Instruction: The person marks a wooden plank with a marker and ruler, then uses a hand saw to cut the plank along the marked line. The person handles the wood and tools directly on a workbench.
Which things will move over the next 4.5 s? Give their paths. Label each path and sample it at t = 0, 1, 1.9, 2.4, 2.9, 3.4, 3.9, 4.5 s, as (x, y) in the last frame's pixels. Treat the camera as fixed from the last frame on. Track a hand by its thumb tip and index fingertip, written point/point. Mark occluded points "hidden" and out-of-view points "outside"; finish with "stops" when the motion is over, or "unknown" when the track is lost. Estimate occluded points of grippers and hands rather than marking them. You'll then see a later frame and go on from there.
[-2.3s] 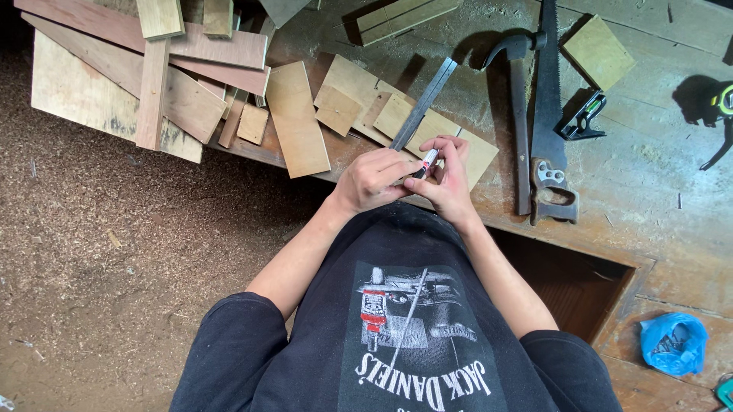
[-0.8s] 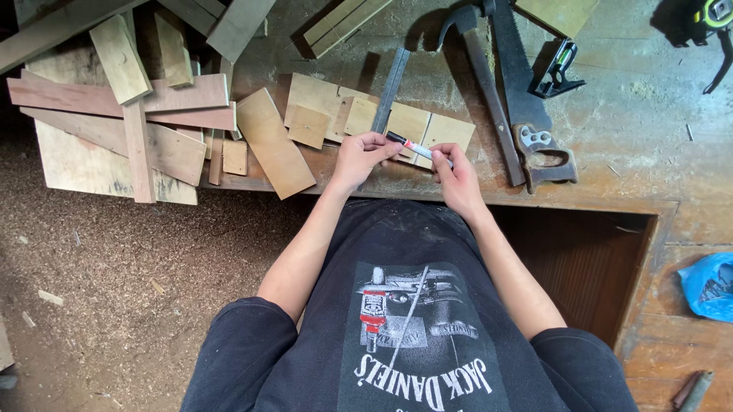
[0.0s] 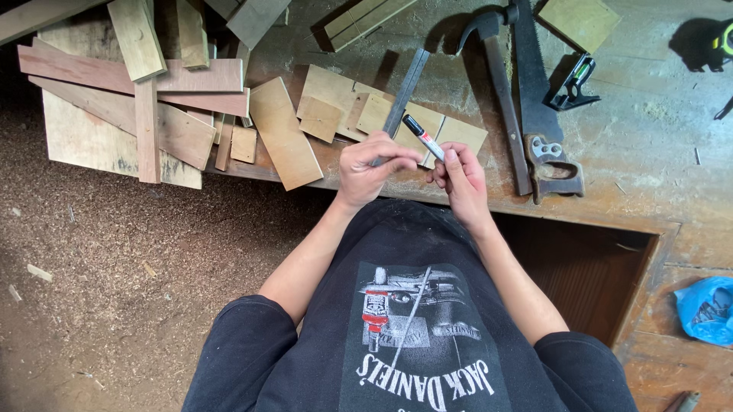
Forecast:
white marker with black cap: (425, 138) (429, 140) (404, 160) (398, 167) (397, 164) (456, 104) (435, 92) (435, 92)
steel ruler: (403, 97) (403, 97) (403, 97) (403, 97) (403, 97) (400, 120) (409, 105) (440, 103)
left hand: (412, 163)/(414, 155) (388, 142)/(394, 141) (362, 149)/(372, 134) (354, 143)/(362, 145) (356, 158)/(364, 145) (384, 165)/(376, 163) (395, 159)/(395, 155) (369, 145)/(379, 95)
right hand: (451, 153)/(438, 152) (455, 156)/(441, 154) (413, 168)/(410, 159) (398, 180)/(399, 170) (400, 177)/(404, 167) (471, 116)/(471, 104) (412, 130)/(416, 121) (441, 117)/(431, 128)

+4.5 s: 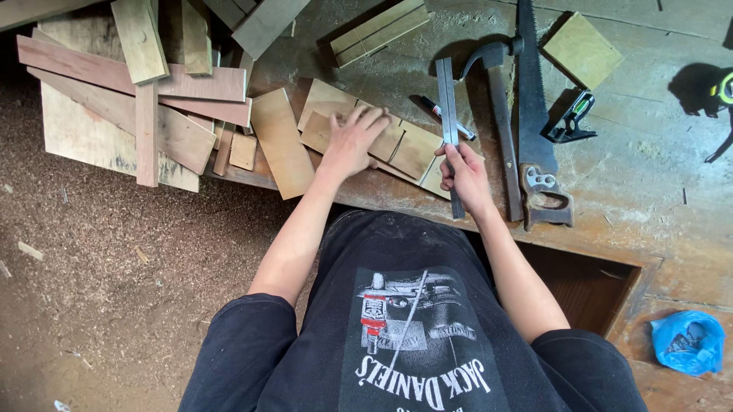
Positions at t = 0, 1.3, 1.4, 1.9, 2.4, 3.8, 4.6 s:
steel ruler: (450, 135) (321, 127) (312, 120) (286, 110) (285, 112) (311, 37) (311, 37)
hand saw: (535, 120) (535, 120) (535, 120) (535, 120) (535, 120) (526, 133) (541, 133)
small plank with a marked line: (397, 145) (381, 161) (379, 157) (361, 142) (361, 142) (379, 141) (389, 138)
left hand: (375, 166)/(389, 118) (318, 141)/(324, 139) (307, 133)/(312, 130) (285, 133)/(276, 128) (274, 132)/(272, 121) (345, 112)/(331, 58) (375, 162)/(401, 116)
right hand: (450, 146)/(440, 155) (376, 168)/(381, 154) (380, 172)/(389, 155) (363, 172)/(382, 130) (360, 172)/(382, 131) (513, 211)/(530, 189) (514, 197)/(529, 185)

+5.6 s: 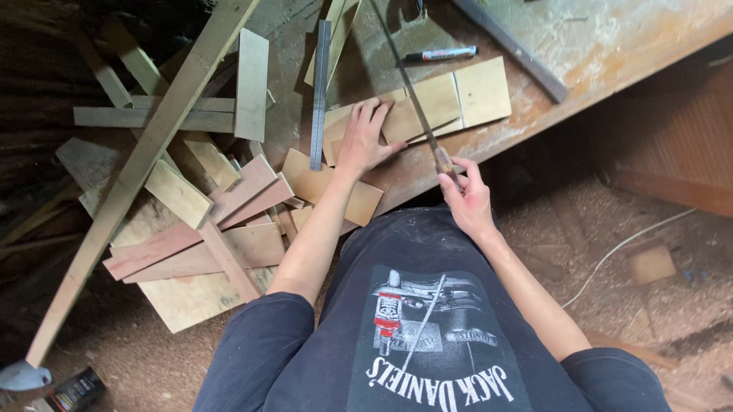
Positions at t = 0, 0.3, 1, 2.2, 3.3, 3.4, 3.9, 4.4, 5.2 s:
hand saw: (415, 101) (410, 116) (423, 126) (402, 121) (399, 108) (400, 115) (400, 112) (414, 112) (405, 103)
small plank with a marked line: (417, 110) (407, 106) (406, 106) (394, 99) stops
left hand: (402, 146)/(389, 104) (394, 145)/(386, 97) (391, 143)/(385, 95) (383, 134)/(379, 83) (386, 132)/(376, 87) (385, 130)/(377, 87) (383, 131)/(374, 83) (391, 129)/(379, 80) (383, 125)/(373, 73)
right hand: (442, 178)/(449, 163) (439, 185)/(445, 173) (443, 185)/(449, 173) (419, 182)/(427, 172) (421, 184)/(427, 175) (419, 182)/(427, 172) (415, 227)/(439, 170) (422, 214)/(449, 173) (421, 181)/(427, 192)

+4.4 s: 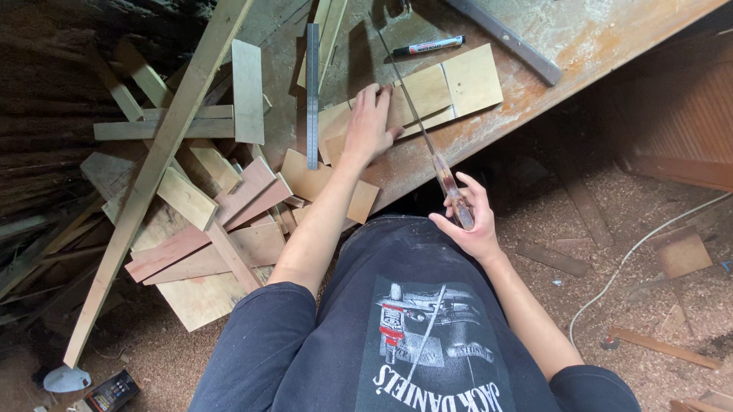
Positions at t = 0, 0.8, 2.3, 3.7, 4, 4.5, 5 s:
hand saw: (417, 117) (410, 110) (407, 105) (409, 103) (410, 97) (410, 97) (412, 90)
right hand: (432, 218)/(459, 175) (431, 185)/(438, 195) (428, 178)/(431, 175) (428, 184)/(431, 183) (426, 174)/(431, 177) stops

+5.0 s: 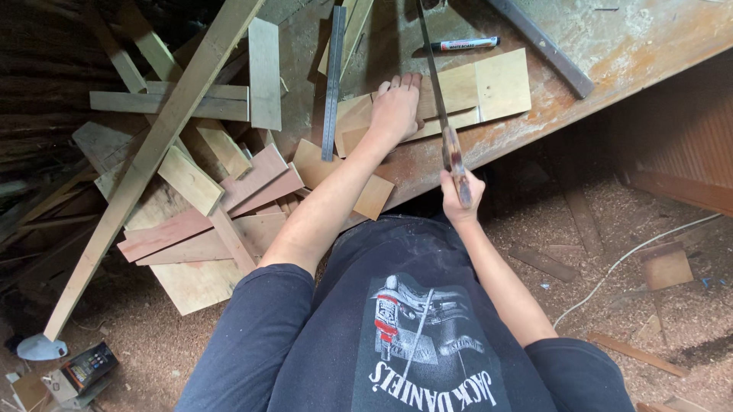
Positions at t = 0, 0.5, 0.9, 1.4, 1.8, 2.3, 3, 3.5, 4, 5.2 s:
hand saw: (439, 92) (438, 89) (442, 100) (464, 103) (510, 89) (532, 70) (525, 84) (506, 85) (491, 85) (520, 27)
small plank with a marked line: (436, 93) (436, 95) (435, 93) (437, 95) (440, 99) (420, 91) (418, 92) (412, 106) (414, 171) (422, 172)
long notched plywood board: (434, 98) (434, 98) (434, 98) (430, 101) (440, 103) (419, 103) (419, 102) (428, 100) (427, 104) (458, 50)
small square plywood piece: (352, 141) (352, 141) (352, 141) (352, 141) (389, 179) (435, 180) (457, 170) (464, 169) (458, 177) (539, 82)
left hand: (418, 126)/(414, 77) (419, 125)/(414, 76) (420, 122)/(415, 74) (406, 120)/(420, 69) (435, 149)/(409, 83) (446, 123)/(391, 101) (450, 113)/(396, 113) (430, 132)/(388, 117) (409, 200)/(398, 156) (417, 200)/(401, 163)
right hand: (444, 174)/(446, 180) (447, 171)/(452, 180) (457, 186)/(461, 191) (476, 191)/(478, 198) (508, 193)/(509, 203) (550, 174)/(552, 186) (560, 171)/(565, 177) (523, 175)/(539, 185) (459, 206)/(465, 155) (504, 142)/(505, 109)

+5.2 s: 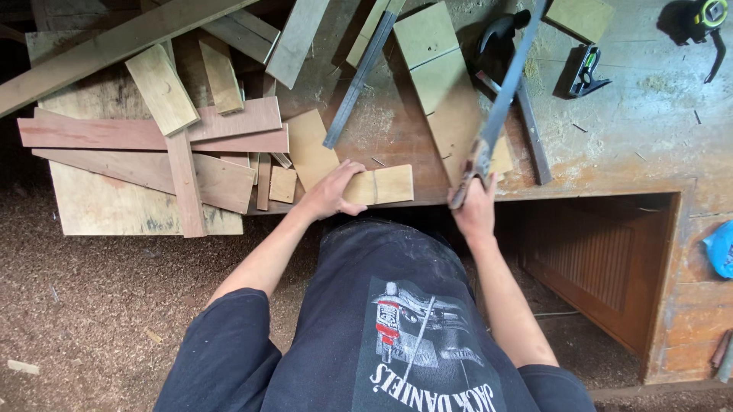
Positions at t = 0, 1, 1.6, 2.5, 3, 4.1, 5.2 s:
steel ruler: (360, 80) (360, 80) (360, 80) (360, 80) (338, 67) (313, 72) (313, 72)
hand saw: (500, 109) (433, 158) (430, 164) (425, 146) (432, 149) (415, 141) (431, 138)
small plank with a marked line: (376, 185) (412, 119) (411, 118) (411, 119) (419, 122) (408, 115) (416, 110)
small square plywood piece: (496, 157) (494, 139) stops
left hand: (363, 210)/(362, 169) (408, 150)/(387, 110) (407, 149)/(386, 111) (405, 134)/(383, 114) (345, 79)/(329, 59) (415, 141)/(379, 92) (408, 139)/(391, 104)
right hand: (451, 190)/(464, 165) (445, 223)/(455, 233) (451, 232)/(457, 238) (454, 210)/(456, 212) (453, 217)/(456, 219) (445, 208)/(447, 207) (465, 201)/(468, 204)

